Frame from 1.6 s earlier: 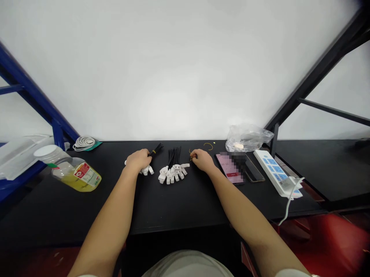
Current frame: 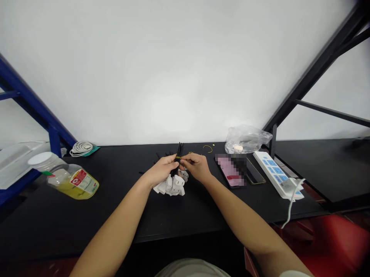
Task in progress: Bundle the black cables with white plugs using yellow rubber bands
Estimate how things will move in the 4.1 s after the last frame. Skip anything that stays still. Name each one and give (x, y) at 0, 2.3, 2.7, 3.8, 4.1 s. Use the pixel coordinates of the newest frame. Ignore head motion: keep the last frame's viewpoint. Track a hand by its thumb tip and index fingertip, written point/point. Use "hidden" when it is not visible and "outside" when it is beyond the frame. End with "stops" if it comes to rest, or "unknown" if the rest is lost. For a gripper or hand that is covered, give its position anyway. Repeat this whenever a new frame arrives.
bundle of black cables with white plugs: (173, 174) (127, 166) (130, 165) (126, 166) (126, 166)
bundle of black cables with white plugs: (183, 175) (183, 175) (183, 175) (176, 179) (175, 179)
left hand: (181, 162)/(185, 160) (132, 156)/(131, 159) (131, 150)/(127, 153) (180, 169)/(173, 167) (177, 170)/(169, 172)
right hand: (182, 160)/(180, 161) (188, 159)/(189, 162) (186, 160)/(188, 163) (182, 174)/(184, 175) (182, 172)/(183, 173)

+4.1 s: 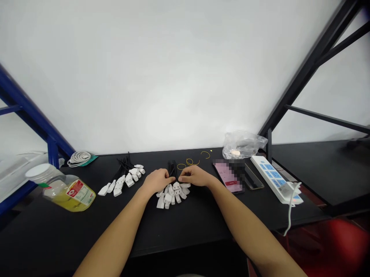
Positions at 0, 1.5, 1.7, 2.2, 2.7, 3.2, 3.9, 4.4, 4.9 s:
bundle of black cables with white plugs: (173, 187) (175, 186) (176, 185) (175, 184) (166, 182) (168, 183) (184, 168) (185, 170) (187, 174)
left hand: (175, 178)/(167, 181) (179, 172)/(174, 175) (183, 171)/(178, 174) (188, 198)/(193, 182) (180, 184)/(179, 178) (176, 167)/(176, 168) (184, 183)/(184, 182) (184, 185)/(181, 183) (187, 189)/(184, 181)
right hand: (180, 179)/(181, 181) (180, 170)/(181, 175) (182, 168)/(181, 168) (196, 152)/(197, 156) (187, 160)/(189, 162) (184, 165)/(187, 170) (183, 167)/(185, 170) (183, 166)/(180, 169) (185, 164)/(181, 169)

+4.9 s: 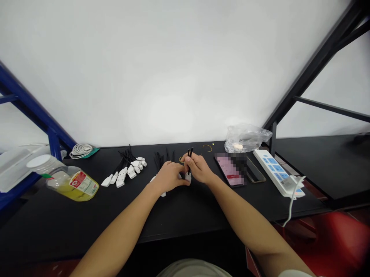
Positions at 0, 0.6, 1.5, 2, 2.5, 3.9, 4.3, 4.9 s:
left hand: (189, 181)/(186, 174) (174, 168)/(168, 164) (183, 174)/(185, 170) (187, 173)/(184, 173) unknown
right hand: (187, 157)/(182, 162) (185, 158)/(187, 162) (186, 157)/(186, 159) (180, 166)/(181, 165) (182, 171)/(182, 172) (186, 157)/(188, 161) (186, 158)/(187, 161) (188, 158)/(191, 160)

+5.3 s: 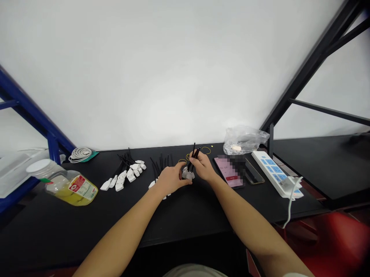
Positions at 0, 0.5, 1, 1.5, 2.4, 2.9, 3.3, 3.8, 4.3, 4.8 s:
left hand: (191, 180)/(187, 166) (193, 182)/(187, 177) (166, 164)/(158, 172) (158, 170)/(152, 171) (175, 157)/(172, 157) (181, 164)/(182, 164) (161, 165)/(154, 172) (167, 163)/(167, 166) (184, 168)/(185, 171) (167, 165)/(162, 170)
right hand: (191, 158)/(190, 161) (188, 159)/(187, 161) (191, 156)/(190, 158) (189, 157)/(190, 159) (184, 162)/(188, 164) (182, 166)/(186, 168) (186, 163)/(187, 164) stops

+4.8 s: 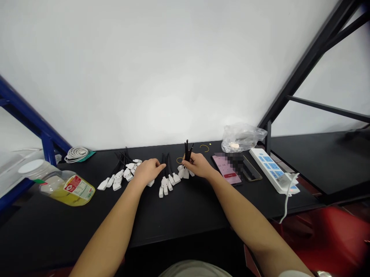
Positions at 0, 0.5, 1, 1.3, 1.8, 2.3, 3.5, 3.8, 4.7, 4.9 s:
left hand: (166, 163)/(160, 168) (158, 171)/(160, 167) (182, 167)/(183, 168) (171, 164)/(167, 168) (168, 173)/(164, 169) (168, 157)/(168, 155) (181, 164)/(182, 166) (182, 167)/(186, 166) (191, 180)/(193, 176) (190, 178)/(193, 174)

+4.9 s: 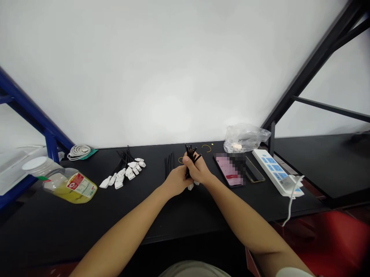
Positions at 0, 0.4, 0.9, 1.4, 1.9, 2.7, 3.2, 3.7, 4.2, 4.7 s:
left hand: (192, 178)/(195, 174) (183, 165)/(181, 161) (166, 171)/(162, 173) (169, 160)/(164, 165) (186, 164)/(182, 167) (157, 173)/(157, 170) (185, 164)/(186, 162) (171, 167)/(168, 167) (183, 163)/(183, 163) (172, 170)/(168, 172)

